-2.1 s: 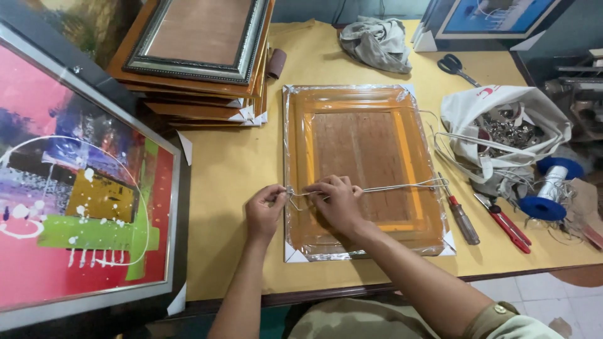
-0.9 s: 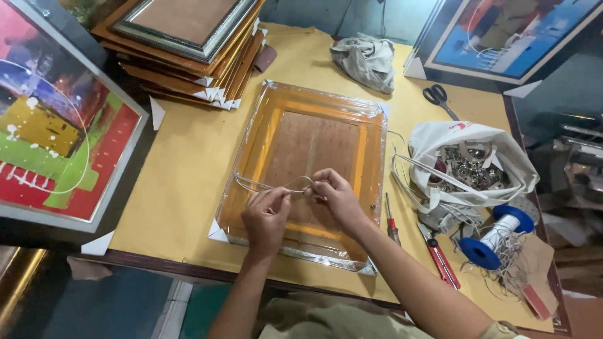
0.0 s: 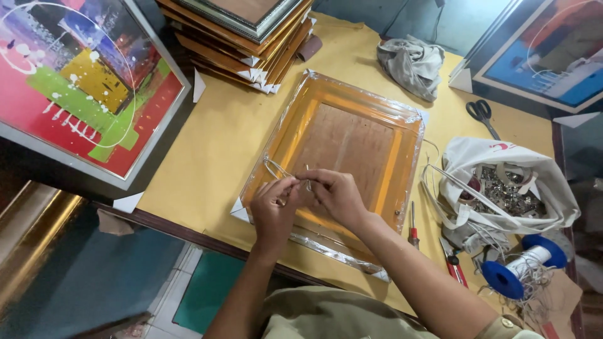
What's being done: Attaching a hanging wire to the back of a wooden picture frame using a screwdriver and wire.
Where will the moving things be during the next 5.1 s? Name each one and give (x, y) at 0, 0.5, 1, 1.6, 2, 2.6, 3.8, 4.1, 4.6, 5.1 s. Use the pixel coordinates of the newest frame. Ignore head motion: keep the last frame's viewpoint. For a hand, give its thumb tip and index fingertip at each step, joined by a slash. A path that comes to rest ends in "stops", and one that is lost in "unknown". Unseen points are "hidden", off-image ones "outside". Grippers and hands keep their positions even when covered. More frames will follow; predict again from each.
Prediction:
white hanging cord: (292, 178) (296, 181) (294, 178) (309, 178) (315, 187) (315, 185) (316, 181) (327, 183) (338, 200) (359, 201)
left hand: (300, 186)/(300, 184) (303, 188)/(305, 183) (296, 192)/(265, 166) (290, 188)/(261, 166) (300, 187)/(261, 167) (301, 184)/(265, 160) stops
right hand: (316, 183)/(299, 174) (308, 191)/(303, 168) (312, 185)/(311, 164) (339, 187)/(343, 174) (339, 202)/(346, 197) (342, 202)/(339, 193) (351, 186)/(349, 177) (363, 188)/(375, 182) (390, 220)/(417, 202) (441, 217)/(475, 200)

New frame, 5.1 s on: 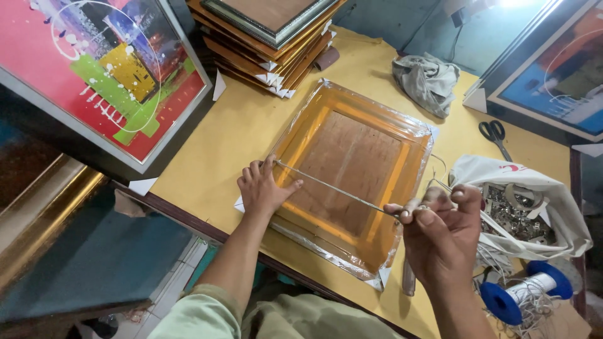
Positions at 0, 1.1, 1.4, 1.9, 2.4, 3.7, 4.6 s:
white hanging cord: (344, 193) (321, 203) (332, 177) (326, 172) (318, 176) stops
left hand: (301, 182)/(272, 156) (277, 162)/(277, 161) (268, 159)/(269, 155) (263, 155)/(265, 153) (265, 144)/(267, 146) (272, 153)/(269, 139) (272, 156)/(275, 155)
right hand: (420, 214)/(454, 200) (303, 175)/(302, 163) (277, 165)/(282, 163) (276, 164)/(281, 164) (267, 167)/(276, 172) (279, 167)/(276, 172) (284, 171)/(283, 177)

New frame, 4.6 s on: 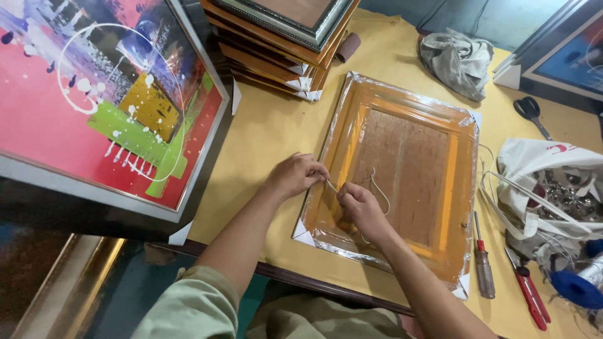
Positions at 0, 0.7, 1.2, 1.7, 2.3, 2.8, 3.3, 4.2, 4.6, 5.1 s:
white hanging cord: (380, 193) (399, 186) (445, 189) (455, 213) (428, 222) (417, 223) (397, 213) (398, 214) (395, 218) (395, 218)
left hand: (324, 180)/(326, 178) (315, 174)/(329, 166) (314, 178)/(327, 167) (429, 226)/(450, 208) (525, 246)/(521, 236) (498, 250)/(494, 249) (460, 226)/(456, 224) (466, 228)/(460, 226) (469, 225)/(462, 223) (467, 227)/(466, 227)
right hand: (341, 195)/(341, 202) (488, 196)/(474, 216) (592, 206)/(592, 221) (553, 234)/(553, 227) (522, 244)/(523, 228) (499, 250)/(497, 239) (485, 230)/(479, 222) (483, 233)/(480, 226) (480, 231)/(479, 225) (478, 229)/(476, 222)

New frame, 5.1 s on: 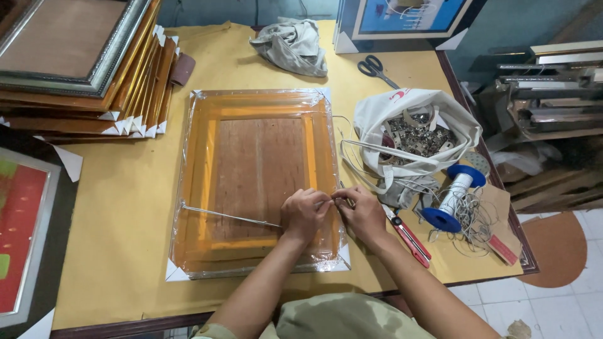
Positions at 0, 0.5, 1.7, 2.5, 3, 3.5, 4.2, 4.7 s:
right hand: (337, 202)/(334, 196) (342, 200)/(344, 199) (345, 201)/(350, 199) (349, 206)/(352, 204) (339, 202)/(340, 202) (340, 204)/(342, 199) (336, 203)/(336, 199) (337, 203)/(337, 200)

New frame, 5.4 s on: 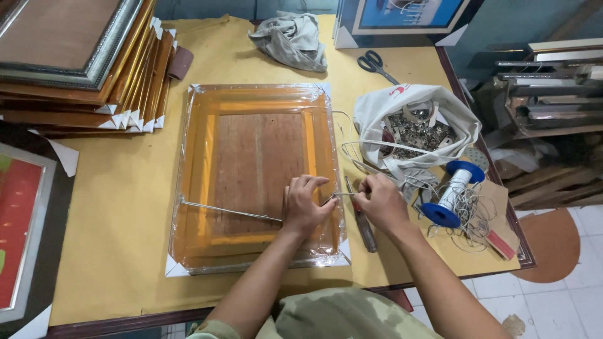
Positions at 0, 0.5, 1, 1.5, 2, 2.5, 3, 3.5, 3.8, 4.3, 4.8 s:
white hanging cord: (264, 218) (256, 213) (254, 209) (251, 199) (240, 206) (245, 203) (247, 201) (254, 207) (255, 207) stops
left hand: (336, 204)/(328, 183) (322, 233)/(309, 186) (323, 232)/(308, 185) (313, 223)/(303, 186) (293, 220)/(289, 210) (301, 210)/(298, 208) (304, 205)/(299, 205) (310, 208)/(305, 204) (313, 207)/(309, 198) (319, 198)/(311, 187) (322, 202)/(320, 189)
right hand: (359, 196)/(362, 196) (341, 199)/(346, 197) (350, 199)/(349, 198) (333, 197)/(333, 206) (320, 208)/(321, 195) (312, 195)/(313, 192) (316, 203)/(313, 202) (320, 208)/(315, 205) (323, 206)/(315, 199) (331, 211)/(320, 186) (328, 206)/(325, 188)

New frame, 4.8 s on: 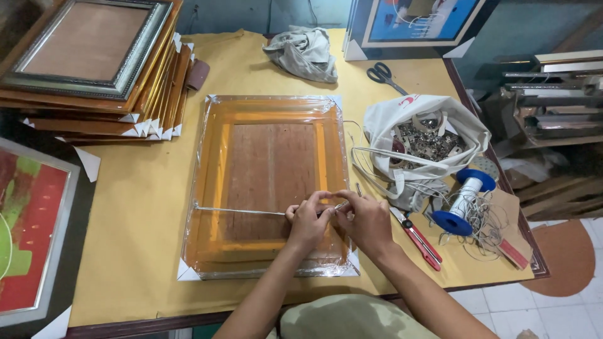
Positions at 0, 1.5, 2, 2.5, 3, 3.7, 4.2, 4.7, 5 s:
white hanging cord: (271, 213) (273, 215) (273, 216) (248, 229) (249, 230) (258, 196) (271, 201) stops
left hand: (333, 210)/(331, 197) (339, 227)/(325, 228) (338, 230)/(326, 225) (303, 288)/(296, 228) (308, 277)/(297, 232) (310, 197)/(310, 192) (330, 195)/(329, 190) (340, 190)/(329, 182) (337, 188)/(330, 183)
right hand: (339, 213)/(336, 195) (352, 188)/(351, 181) (344, 212)/(335, 218) (339, 212)/(330, 211) (337, 202)/(331, 198) (332, 195)/(330, 190) (336, 192)/(329, 186) (351, 202)/(341, 176) (349, 201)/(351, 173)

